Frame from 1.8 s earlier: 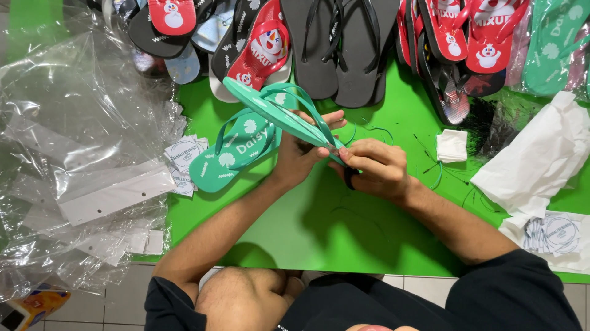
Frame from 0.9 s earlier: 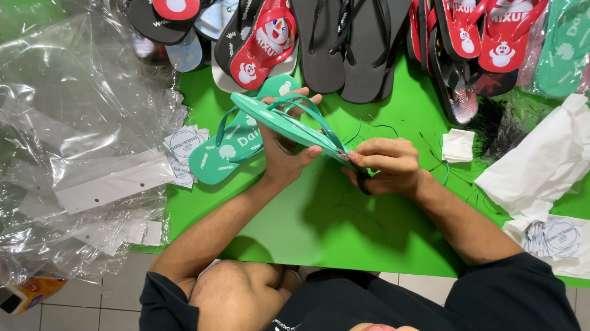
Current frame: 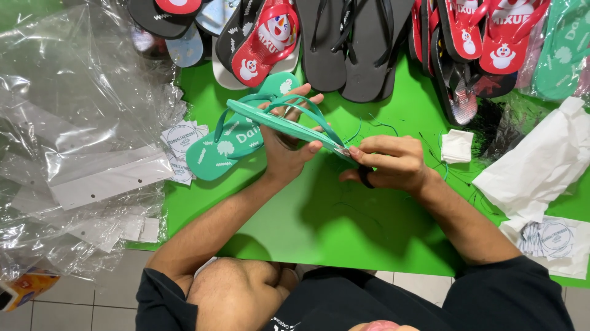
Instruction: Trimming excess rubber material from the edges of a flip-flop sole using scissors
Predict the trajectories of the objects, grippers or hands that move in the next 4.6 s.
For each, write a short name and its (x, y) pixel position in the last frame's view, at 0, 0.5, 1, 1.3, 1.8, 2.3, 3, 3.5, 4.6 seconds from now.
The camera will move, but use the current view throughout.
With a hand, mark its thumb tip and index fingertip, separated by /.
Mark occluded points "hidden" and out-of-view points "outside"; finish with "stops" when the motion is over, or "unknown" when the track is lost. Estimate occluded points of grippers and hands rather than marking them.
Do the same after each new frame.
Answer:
green Daisy flip-flop: (289, 128) (287, 125) (287, 125) (295, 131) (295, 125) (321, 119) (328, 114) (333, 97) (307, 87)
black-handled scissors: (357, 164) (353, 159) (355, 158) (372, 162) (375, 134) (363, 153) (367, 148) (386, 133) (372, 161)
left hand: (324, 142)/(274, 100) (320, 135)/(274, 104) (321, 136)/(274, 105) (324, 146)/(278, 104) (276, 148)/(297, 83) (287, 121)/(299, 97) (285, 123)/(310, 101) (349, 152)/(346, 139) (333, 137)/(336, 114)
right hand: (346, 162)/(352, 154) (341, 159)/(348, 152) (344, 158)/(351, 151) (351, 178)/(362, 155) (355, 144)/(373, 115) (345, 161)/(359, 129) (351, 155)/(369, 125) (365, 137)/(386, 109) (349, 171)/(372, 135)

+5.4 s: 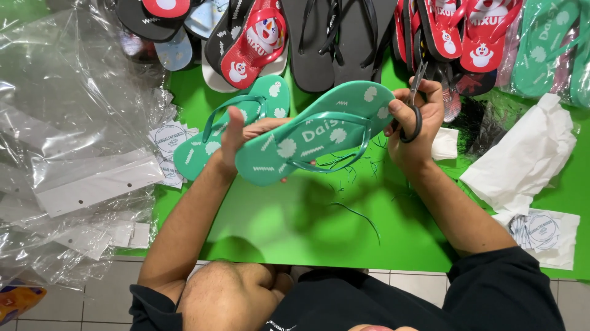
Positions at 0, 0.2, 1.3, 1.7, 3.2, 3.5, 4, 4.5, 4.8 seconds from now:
green Daisy flip-flop: (316, 133) (313, 98) (273, 109) (279, 116) (269, 121) stops
black-handled scissors: (412, 99) (414, 99) (365, 145) (370, 148) (358, 154) stops
left hand: (262, 118)/(319, 132) (196, 113)/(287, 93) (327, 148)/(318, 145) (329, 160)/(328, 144) (327, 140)/(326, 124) (327, 141)/(329, 125) (322, 140)/(326, 135) stops
right hand: (396, 99)/(420, 84) (399, 97)/(419, 83) (346, 152)/(371, 124) (350, 156)/(374, 125) (340, 145)/(354, 139) (344, 142)/(354, 137) stops

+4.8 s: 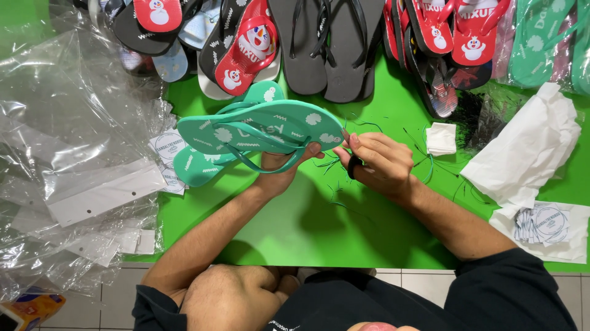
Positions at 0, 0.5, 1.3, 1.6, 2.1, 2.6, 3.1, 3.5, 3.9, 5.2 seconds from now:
left hand: (317, 143)/(322, 141) (320, 145)/(324, 146) (321, 148)/(323, 149) (320, 148)/(322, 150) (320, 149)/(320, 150) (319, 151)/(319, 151) (319, 152)/(319, 149) (318, 153)/(318, 149) (317, 153)/(317, 150) (311, 157)/(311, 151)

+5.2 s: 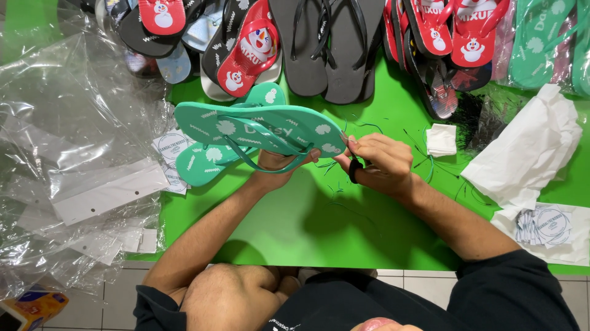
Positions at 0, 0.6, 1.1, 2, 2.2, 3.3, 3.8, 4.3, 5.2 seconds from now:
left hand: (311, 158)/(312, 151) (319, 156)/(315, 159) (317, 152)/(316, 153) (316, 152)/(316, 155) (315, 153)/(316, 154) (321, 147)/(315, 150) (323, 149)/(315, 148) (314, 151)/(314, 160) (310, 155)/(308, 153)

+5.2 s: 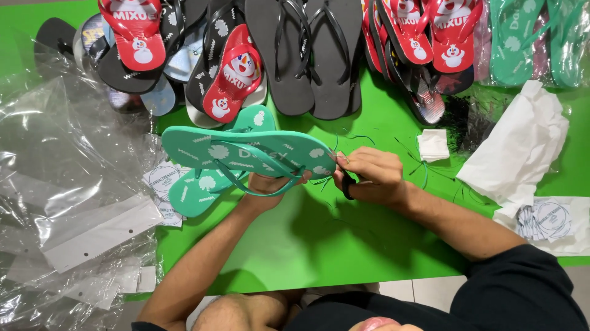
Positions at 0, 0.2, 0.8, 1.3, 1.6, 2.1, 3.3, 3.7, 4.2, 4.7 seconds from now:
left hand: (306, 174)/(303, 172) (307, 177)/(305, 172) (307, 178)/(307, 171) (302, 176)/(304, 173) (300, 177)/(301, 170) (302, 181)/(303, 175) (300, 179)/(305, 170) (297, 183)/(302, 173) stops

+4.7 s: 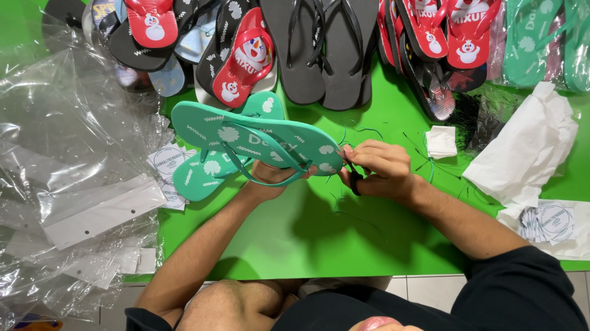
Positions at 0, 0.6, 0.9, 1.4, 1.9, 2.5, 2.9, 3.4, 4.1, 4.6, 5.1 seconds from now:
left hand: (307, 173)/(306, 165) (306, 174)/(306, 165) (304, 174)/(305, 162) (304, 175)/(305, 164) (306, 173)/(306, 161) (306, 175)/(309, 163) (304, 174)/(308, 164) (306, 172)/(309, 170) (311, 167)/(309, 164) (300, 159)/(306, 155) (307, 171)/(303, 155)
right hand: (340, 162)/(342, 159) (343, 161)/(344, 158) (342, 162)/(344, 160) (341, 163)/(343, 160) (341, 163)/(343, 159) (342, 163)/(344, 159) (341, 163)/(344, 160) (342, 163)/(344, 160) (338, 166)/(344, 149) (332, 177)/(345, 149) (330, 174)/(344, 158)

